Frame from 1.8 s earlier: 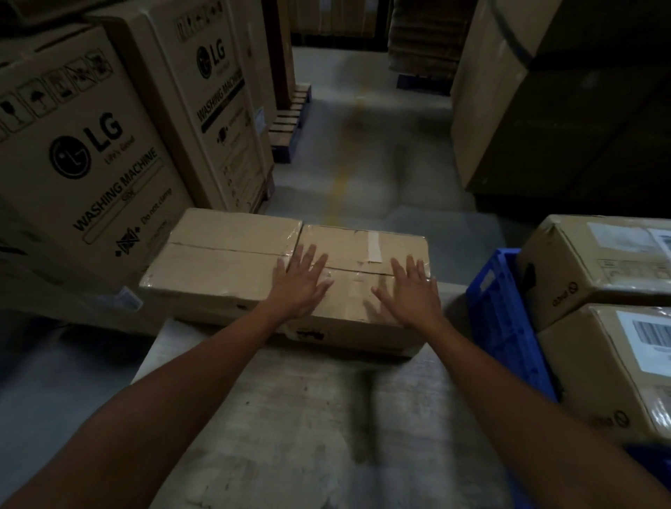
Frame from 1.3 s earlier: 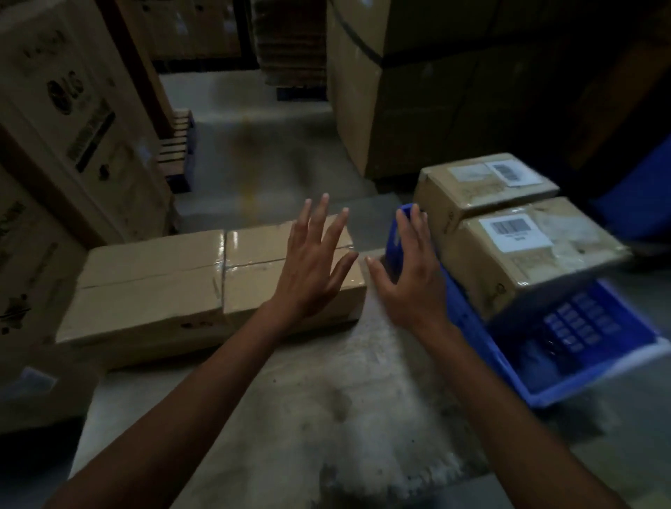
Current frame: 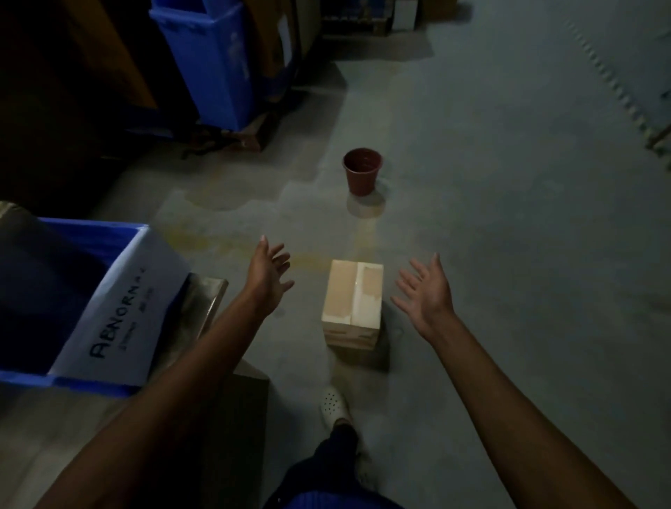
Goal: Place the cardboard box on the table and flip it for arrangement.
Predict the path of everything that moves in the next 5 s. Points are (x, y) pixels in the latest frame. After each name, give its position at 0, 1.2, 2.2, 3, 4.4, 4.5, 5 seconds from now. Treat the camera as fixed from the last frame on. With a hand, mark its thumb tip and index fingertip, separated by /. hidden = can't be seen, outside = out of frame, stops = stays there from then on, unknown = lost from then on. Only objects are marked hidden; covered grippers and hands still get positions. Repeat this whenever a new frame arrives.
brown PICO cardboard box with pale torn patches: (352, 298) (352, 298) (370, 284) (282, 327) outside outside outside
left hand: (266, 238)/(287, 245) (324, 293)/(323, 298) (323, 245)/(342, 250) (224, 339)/(217, 337) outside outside outside
right hand: (431, 254)/(408, 261) (386, 306)/(384, 315) (404, 242)/(405, 243) (300, 296)/(292, 255) outside outside outside

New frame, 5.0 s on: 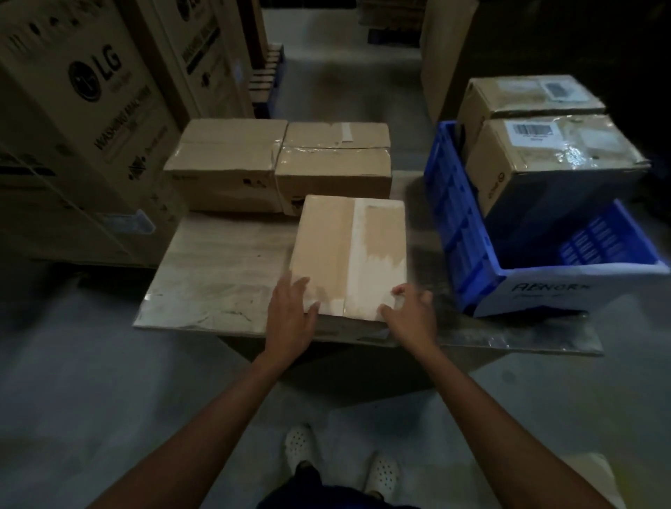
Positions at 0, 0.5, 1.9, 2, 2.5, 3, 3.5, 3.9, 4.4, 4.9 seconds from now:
brown PICO cardboard box with pale torn patches: (349, 263) (339, 263) (343, 266) (343, 266) (343, 262) (344, 269) (330, 246) (299, 234) (298, 241) (302, 243)
left hand: (315, 303)/(305, 280) (325, 290)/(328, 259) (344, 225)/(343, 205) (345, 222)/(344, 199) (344, 218)/(346, 196) (327, 193)/(315, 202) (286, 157)/(286, 164) (242, 210)/(239, 194) (283, 222)/(284, 191) (299, 212)/(297, 186)
right hand: (380, 305)/(393, 291) (339, 292)/(346, 271) (345, 231)/(355, 208) (342, 228)/(353, 202) (351, 228)/(355, 203) (379, 217)/(394, 215) (390, 170)/(405, 174) (353, 217)/(372, 201) (303, 229)/(320, 199) (311, 206)/(327, 181)

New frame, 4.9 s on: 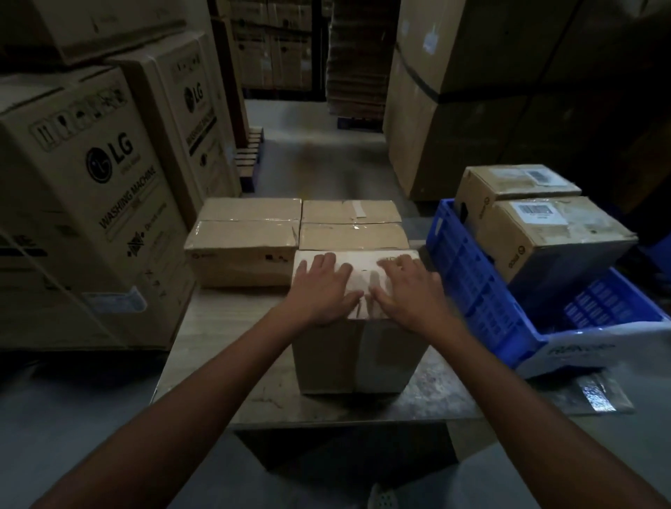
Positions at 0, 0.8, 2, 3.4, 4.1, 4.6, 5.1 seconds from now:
brown PICO cardboard box with pale torn patches: (358, 320) (359, 318) (369, 353) stops
left hand: (359, 290)/(349, 265) (351, 276)/(340, 248) (320, 362)/(319, 351) (363, 357)/(355, 325) (359, 330)/(353, 304) (356, 310)/(350, 287) (336, 284)/(312, 273)
right hand: (372, 284)/(380, 259) (361, 276)/(365, 250) (427, 379)/(428, 372) (371, 360)/(376, 331) (378, 332)/(379, 307) (362, 317)/(368, 290) (371, 310)/(394, 282)

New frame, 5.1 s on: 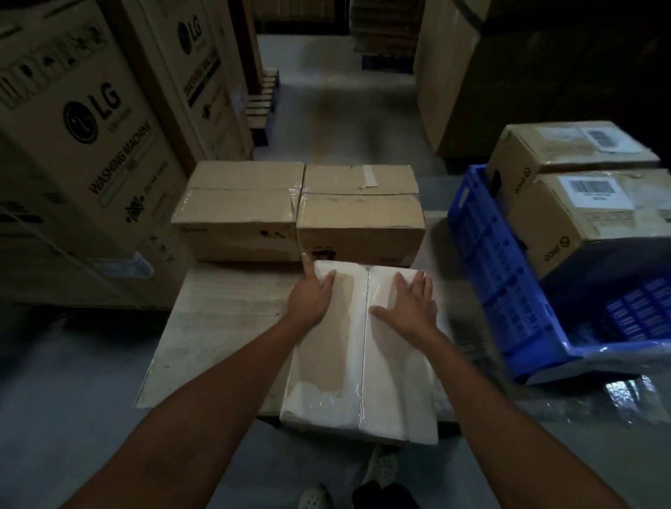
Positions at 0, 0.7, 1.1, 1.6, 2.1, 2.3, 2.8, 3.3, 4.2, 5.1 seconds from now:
brown PICO cardboard box with pale torn patches: (363, 348) (366, 331) (344, 332) (343, 339) (344, 334) (343, 335) (349, 332) (334, 351) (344, 364) (353, 343)
left hand: (334, 272)/(307, 256) (299, 235)/(304, 235) (278, 302)/(279, 281) (327, 324)/(330, 295) (338, 314)/(336, 269) (325, 300)/(315, 260) (312, 290)/(285, 259) (361, 244)/(355, 267) (313, 293)/(330, 286) (335, 356)/(331, 315)
right hand: (372, 304)/(401, 271) (399, 265)/(426, 246) (385, 318)/(398, 307) (376, 338)/(379, 309) (361, 320)/(364, 282) (370, 319)/(380, 281) (412, 297)/(423, 277) (417, 283)/(417, 284) (400, 315)/(412, 293) (362, 372)/(370, 334)

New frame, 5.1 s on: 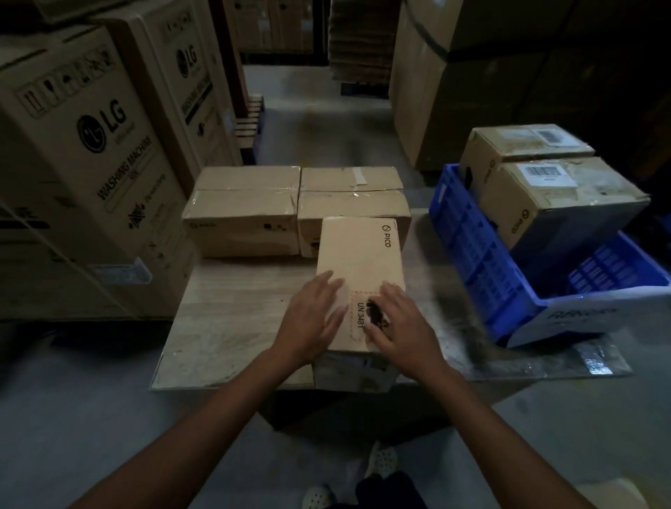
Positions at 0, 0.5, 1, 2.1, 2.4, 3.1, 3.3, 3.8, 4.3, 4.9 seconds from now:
brown PICO cardboard box with pale torn patches: (359, 298) (359, 297) (360, 295) (358, 295) (360, 297) (352, 272) (344, 266) (345, 278) (349, 270) (337, 295)
left hand: (346, 304)/(339, 277) (353, 309)/(345, 279) (350, 295)/(343, 267) (354, 241)/(349, 223) (340, 224)/(316, 228) (282, 182)/(324, 194) (277, 204)/(310, 208) (284, 231)/(299, 246) (317, 230)/(335, 243) (294, 278)/(318, 289)
right hand: (368, 322)/(372, 292) (366, 315)/(372, 284) (366, 300)/(373, 273) (359, 251)/(369, 234) (375, 240)/(395, 236) (413, 191)/(391, 203) (409, 206)/(384, 219) (397, 244)/(386, 252) (391, 235)/(372, 254) (384, 283)/(362, 295)

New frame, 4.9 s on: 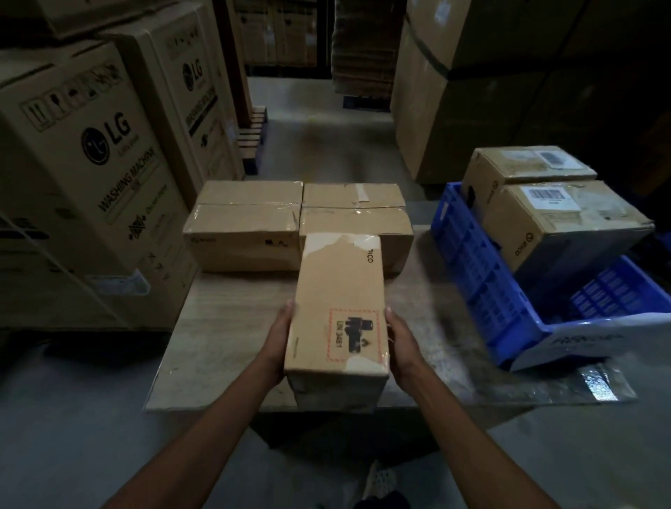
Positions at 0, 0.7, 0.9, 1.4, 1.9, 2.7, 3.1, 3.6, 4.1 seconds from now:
brown PICO cardboard box with pale torn patches: (339, 318) (342, 309) (341, 308) (341, 310) (342, 311) (358, 318) (344, 335) (358, 322) (361, 297)
left hand: (295, 300)/(319, 310) (334, 333)/(330, 299) (336, 333)/(331, 300) (338, 298)/(334, 269) (338, 265)/(333, 243) (321, 255)/(301, 239) (278, 294)/(261, 296) (305, 287)/(284, 281) (316, 278)/(299, 271)
right hand: (386, 307)/(364, 318) (349, 331)/(354, 304) (347, 336)/(353, 310) (346, 305)/(352, 278) (343, 273)/(347, 258) (359, 273)/(379, 262) (381, 315)/(410, 319) (443, 275)/(435, 281) (413, 282)/(422, 277)

